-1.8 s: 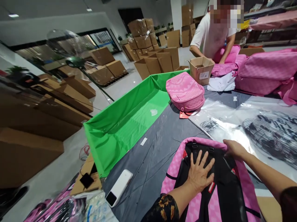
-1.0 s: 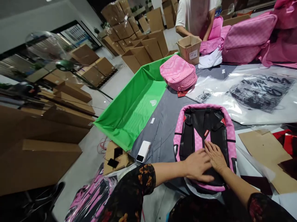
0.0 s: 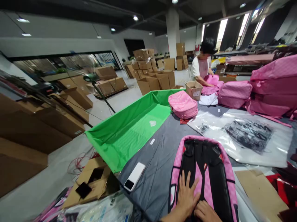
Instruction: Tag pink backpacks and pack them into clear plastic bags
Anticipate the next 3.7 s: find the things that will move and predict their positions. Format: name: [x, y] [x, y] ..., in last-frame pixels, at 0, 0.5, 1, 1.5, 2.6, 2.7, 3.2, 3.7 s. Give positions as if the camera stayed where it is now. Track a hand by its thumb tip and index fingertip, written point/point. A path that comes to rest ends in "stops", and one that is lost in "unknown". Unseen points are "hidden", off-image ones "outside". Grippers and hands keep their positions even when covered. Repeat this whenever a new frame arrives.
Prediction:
pink backpack with black back panel: [203, 180] [195, 172] [193, 169] [196, 166] [201, 171] stops
clear plastic bag: [244, 136] [244, 136] [239, 135] [241, 133] [201, 161] [201, 160] [202, 145] [210, 131]
left hand: [198, 191]/[198, 176] [203, 169]/[205, 158] [202, 173]/[202, 161] [206, 171]/[205, 158] [174, 170]/[176, 165] [168, 176]/[174, 171] [173, 147]/[174, 153] [183, 125]/[183, 130]
right hand: [200, 215]/[193, 214] [211, 164]/[205, 160] [221, 140]/[223, 147] [235, 126]/[236, 135] [199, 173]/[197, 168] [225, 168]/[219, 164] [234, 145]/[236, 147] [228, 149]/[226, 148]

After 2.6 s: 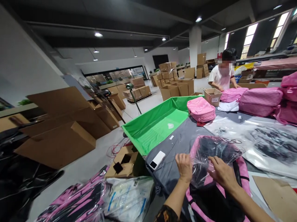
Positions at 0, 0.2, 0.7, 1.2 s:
clear plastic bag: [214, 157] [215, 157] [217, 145] [225, 132]
left hand: [189, 159]/[191, 155] [184, 162]/[189, 160] [189, 143]/[190, 148] [199, 125]/[199, 130]
right hand: [211, 164]/[209, 161] [238, 166]/[233, 163] [250, 148]/[254, 151] [247, 156]/[244, 154]

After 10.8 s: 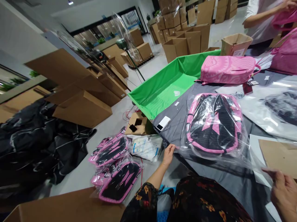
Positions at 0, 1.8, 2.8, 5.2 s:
pink backpack with black back panel: [214, 122] [210, 122] [210, 124] [205, 123]
clear plastic bag: [214, 129] [209, 127] [208, 129] [203, 128]
left hand: [174, 145]/[178, 148] [206, 148]/[199, 149] [209, 150]/[200, 150] [188, 142]/[186, 142]

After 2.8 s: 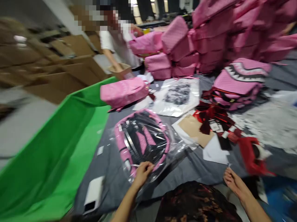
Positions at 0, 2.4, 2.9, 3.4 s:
pink backpack with black back panel: [142, 141] [143, 140] [142, 141] [148, 137]
clear plastic bag: [145, 146] [145, 145] [144, 146] [153, 141]
left hand: [156, 162]/[153, 170] [141, 173]/[140, 174] [142, 173]/[139, 175] [144, 170]/[144, 172]
right hand: [219, 162]/[223, 169] [266, 162]/[267, 168] [271, 171]/[269, 179] unknown

